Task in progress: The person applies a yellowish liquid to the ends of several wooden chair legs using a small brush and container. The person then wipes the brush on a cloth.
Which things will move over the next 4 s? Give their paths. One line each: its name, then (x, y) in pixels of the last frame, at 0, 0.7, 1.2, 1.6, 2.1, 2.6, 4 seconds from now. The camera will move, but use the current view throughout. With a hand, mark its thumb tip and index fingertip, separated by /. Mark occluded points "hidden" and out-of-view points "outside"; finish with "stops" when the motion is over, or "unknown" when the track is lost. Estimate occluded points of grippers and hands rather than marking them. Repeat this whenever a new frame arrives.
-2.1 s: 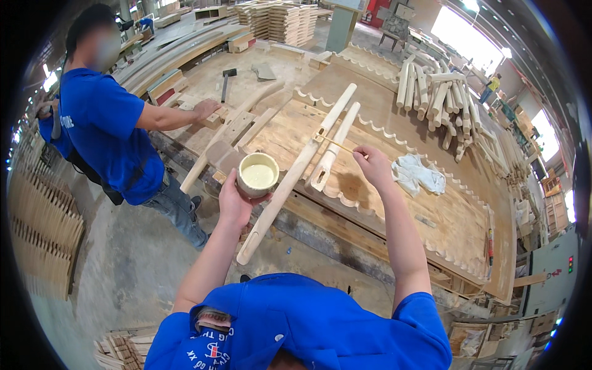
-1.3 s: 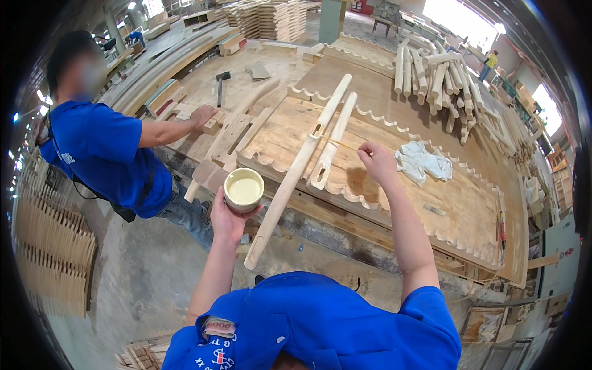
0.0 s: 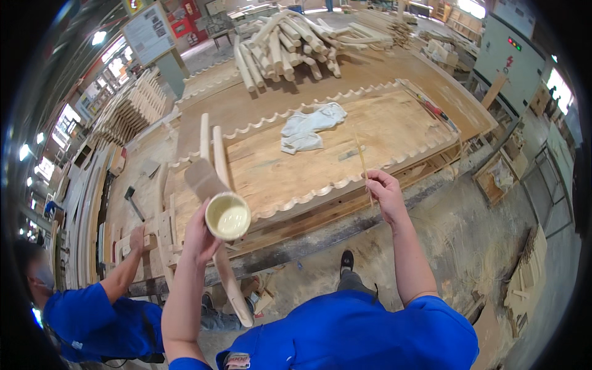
glue cup with flat brown base: (228, 216) (351, 114) (357, 106) stops
thin wooden glue brush: (364, 169) (379, 119) (379, 126) stops
red-handled air blow gun: (432, 108) (432, 108) (432, 108) (432, 108) (420, 102) (426, 78) (480, 159)
left hand: (208, 200)/(228, 200) (337, 104)/(340, 108) (346, 67)/(345, 46) (415, 236)/(440, 221) unknown
right hand: (367, 183)/(364, 175) (388, 128)/(390, 127) (398, 126)/(399, 128) (428, 119)/(431, 118) (425, 113)/(432, 107) (423, 79)/(428, 90) (477, 170)/(466, 158)

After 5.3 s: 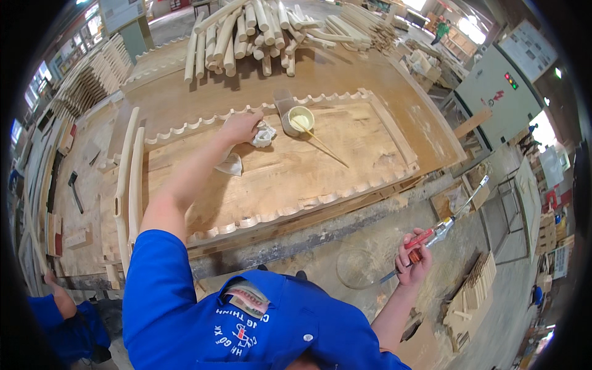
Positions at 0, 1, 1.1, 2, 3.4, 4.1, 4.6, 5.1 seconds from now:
glue cup with flat brown base: (299, 121) (299, 121) (299, 121) (299, 121) (302, 116) (248, 277) (178, 338) (145, 363)
thin wooden glue brush: (321, 143) hidden hidden (225, 97) hidden hidden hidden hidden
red-handled air blow gun: (432, 235) (426, 252) (425, 252) (430, 269) (422, 276) (388, 302) (203, 330) (145, 294)
large white rag: (231, 157) (275, 162) (266, 143) (238, 146) (239, 117) (209, 327) (194, 369) outside
small white rag: (264, 135) (312, 171) (312, 171) (265, 131) hidden hidden hidden hidden
left hand: (257, 131)/(260, 123) (302, 132)/(303, 119) (277, 104)/(275, 94) (262, 132)/(265, 118) (275, 82)/(274, 82) (176, 282)/(180, 275) (155, 352)/(156, 347) outside/(137, 369)
right hand: (425, 245)/(416, 228) (417, 262)/(412, 243) (416, 260)/(411, 242) (419, 276)/(419, 259) (426, 284)/(411, 268) (392, 292)/(373, 297) (210, 324)/(205, 328) (143, 291)/(160, 299)

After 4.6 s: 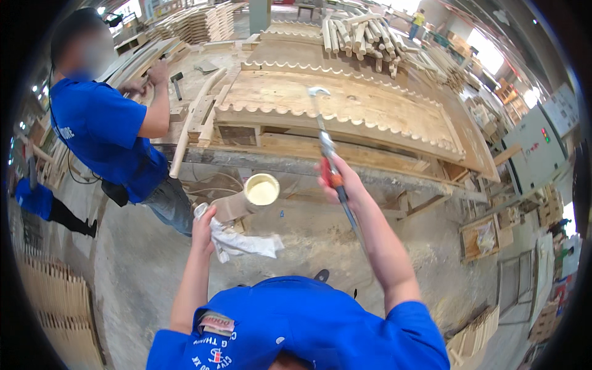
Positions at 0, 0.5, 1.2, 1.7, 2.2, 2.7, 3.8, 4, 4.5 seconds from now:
glue cup with flat brown base: (261, 191) (171, 233) (170, 230) (176, 225) (205, 182) (244, 130) (293, 78) (287, 89) (254, 121)
red-handled air blow gun: (328, 157) (284, 123) (359, 125) (450, 166) (410, 124) (433, 95) (392, 67) (389, 72) (313, 56)
large white rag: (242, 242) (162, 274) (158, 268) (162, 262) (183, 229) (221, 188) (250, 116) (247, 129) (218, 165)
left hand: (212, 207)/(215, 205) (142, 247)/(146, 244) (138, 243)/(142, 240) (145, 235)/(149, 232) (160, 196)/(166, 194) (192, 146)/(203, 145) (246, 79)/(256, 83) (239, 91)/(245, 93) (206, 128)/(208, 129)
right hand: (338, 153)/(320, 167) (277, 124)/(290, 134) (345, 123)/(343, 139) (449, 157)/(439, 171) (402, 120)/(398, 134) (429, 101)/(429, 103) (393, 66)/(390, 76) (391, 69)/(384, 76) (314, 51)/(308, 61)

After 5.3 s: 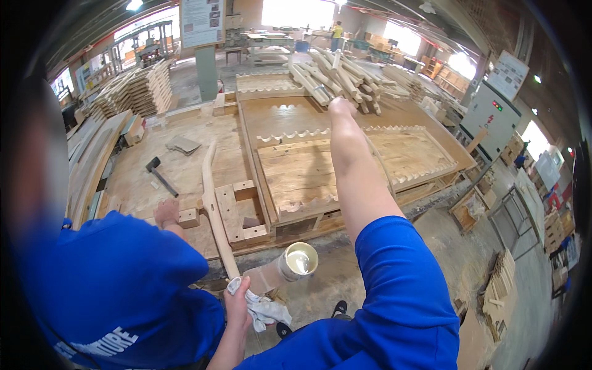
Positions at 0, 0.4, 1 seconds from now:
glue cup with flat brown base: (299, 261) (304, 254) (301, 214)
red-handled air blow gun: (331, 97) (392, 100) (453, 142)
large white rag: (265, 310) (268, 302) (276, 273)
left hand: (245, 279)/(242, 278) (249, 269)/(246, 268) (249, 231)/(256, 227)
right hand: (336, 104)/(338, 104) (395, 104)/(395, 106) (454, 147)/(453, 150)

